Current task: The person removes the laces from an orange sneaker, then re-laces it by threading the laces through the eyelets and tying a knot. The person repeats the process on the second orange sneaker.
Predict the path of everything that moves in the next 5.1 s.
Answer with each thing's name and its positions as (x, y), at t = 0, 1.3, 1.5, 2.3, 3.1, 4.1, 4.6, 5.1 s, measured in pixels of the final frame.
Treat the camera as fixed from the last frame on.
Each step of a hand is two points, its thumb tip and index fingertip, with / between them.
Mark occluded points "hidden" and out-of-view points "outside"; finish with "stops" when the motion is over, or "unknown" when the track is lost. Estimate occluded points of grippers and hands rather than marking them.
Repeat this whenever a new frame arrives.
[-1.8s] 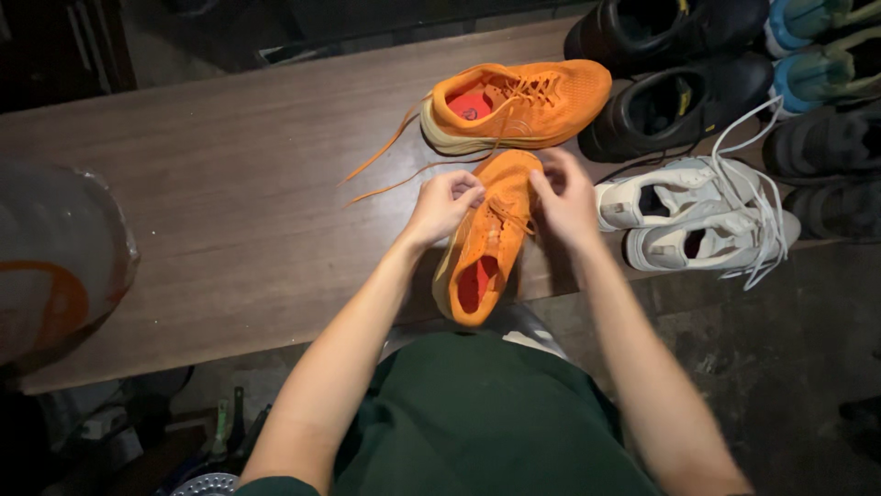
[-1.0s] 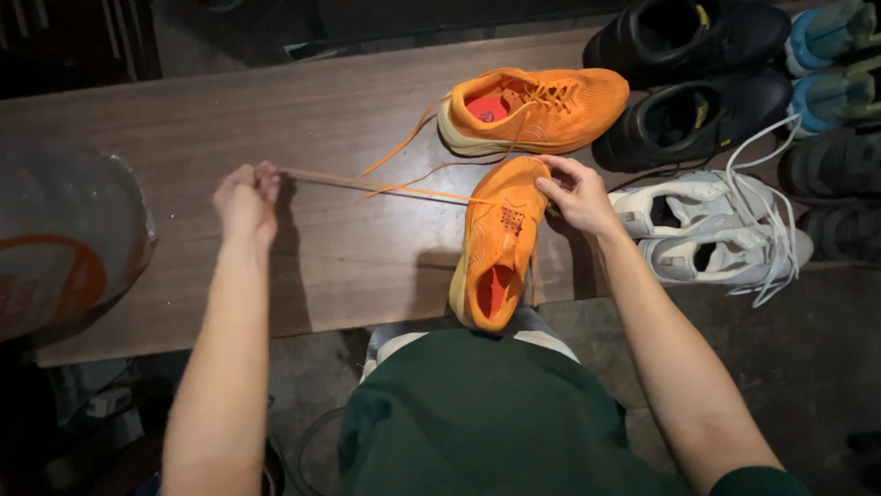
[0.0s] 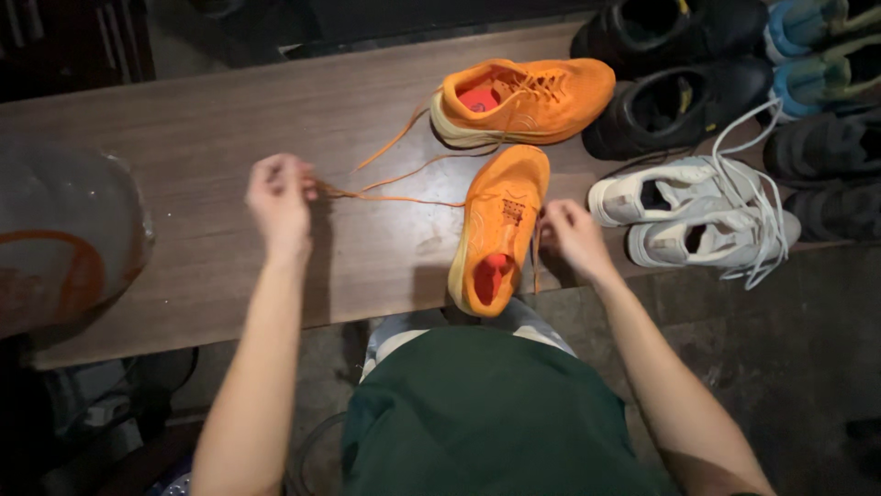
orange sneaker: (498, 230) (510, 231) (511, 228) (481, 216) (499, 223) stops
orange shoelace: (420, 201) (555, 218) (520, 207) (546, 211) (568, 204) (582, 198) (536, 222) (385, 187)
left hand: (291, 162)/(294, 162) (529, 186)/(525, 181) (583, 219)/(588, 207) (403, 132)/(406, 138) (533, 139)/(531, 140) (562, 190)/(565, 176) (533, 202)/(538, 190) (298, 162)/(298, 153)
right hand: (552, 204)/(543, 211) (596, 254)/(585, 266) (596, 246)/(588, 260) (680, 264)/(666, 283) (648, 257)/(635, 271) (627, 211)/(610, 196) (556, 208)/(563, 180) (529, 256)/(565, 237)

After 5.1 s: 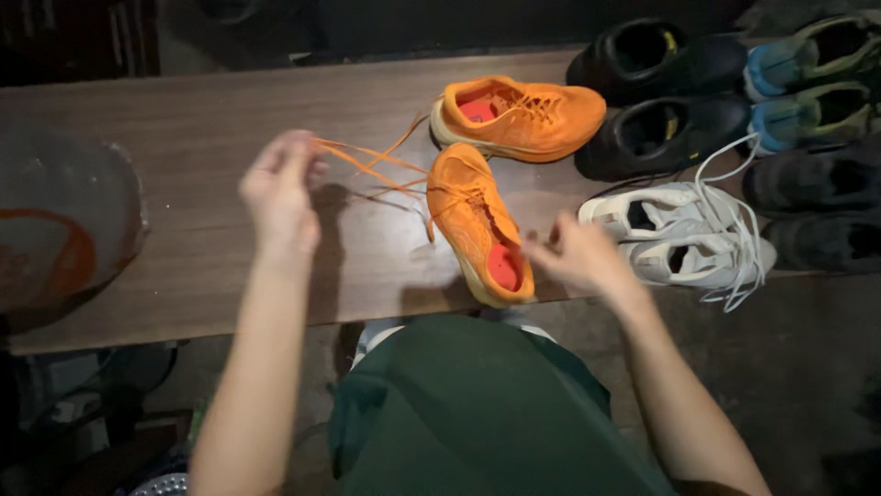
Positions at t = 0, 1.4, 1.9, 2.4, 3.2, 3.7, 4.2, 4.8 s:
orange sneaker: (476, 225) (496, 217) (481, 213) (477, 213) (475, 209) (439, 224) (392, 231) (392, 231)
orange shoelace: (385, 172) (318, 250) (301, 244) (310, 239) (326, 240) (273, 237) (326, 221) (335, 213)
left hand: (304, 139)/(304, 131) (97, 280)/(106, 279) (96, 270)/(104, 271) (95, 271)/(100, 269) (143, 259)/(141, 253) (141, 250)/(138, 248) (177, 303)/(176, 304) (179, 254)/(158, 254)
right hand: (519, 249)/(553, 234) (569, 199)/(543, 175) (540, 179)/(532, 150) (447, 227)/(444, 221) (490, 195)/(496, 176) (376, 216)/(373, 207) (191, 267)/(195, 258) (289, 140)/(290, 127)

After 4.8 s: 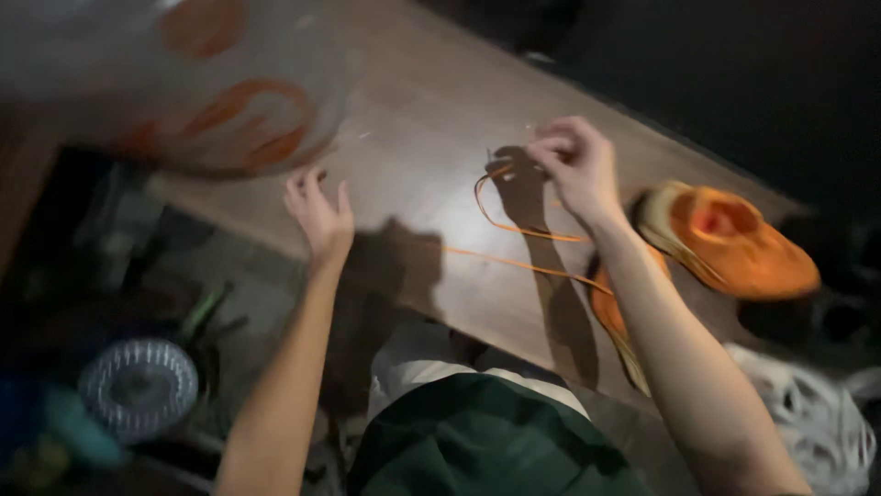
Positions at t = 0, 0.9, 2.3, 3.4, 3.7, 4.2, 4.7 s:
orange sneaker: (622, 314) (671, 330) (659, 332) (622, 324) (615, 321) (636, 328) (616, 316)
orange shoelace: (530, 237) (702, 301) (589, 281) (627, 296) (612, 290) (629, 291) (597, 270)
left hand: (342, 184)/(323, 172) (616, 317)/(604, 301) (634, 310)/(646, 298) (613, 287)/(612, 287) (606, 278)/(604, 282) (591, 253)/(592, 254) (418, 138)/(419, 138)
right hand: (532, 148)/(539, 137) outside (631, 302)/(640, 313) (653, 312)/(659, 306) (707, 308)/(708, 278) (723, 303)/(735, 294) (709, 334)/(713, 329)

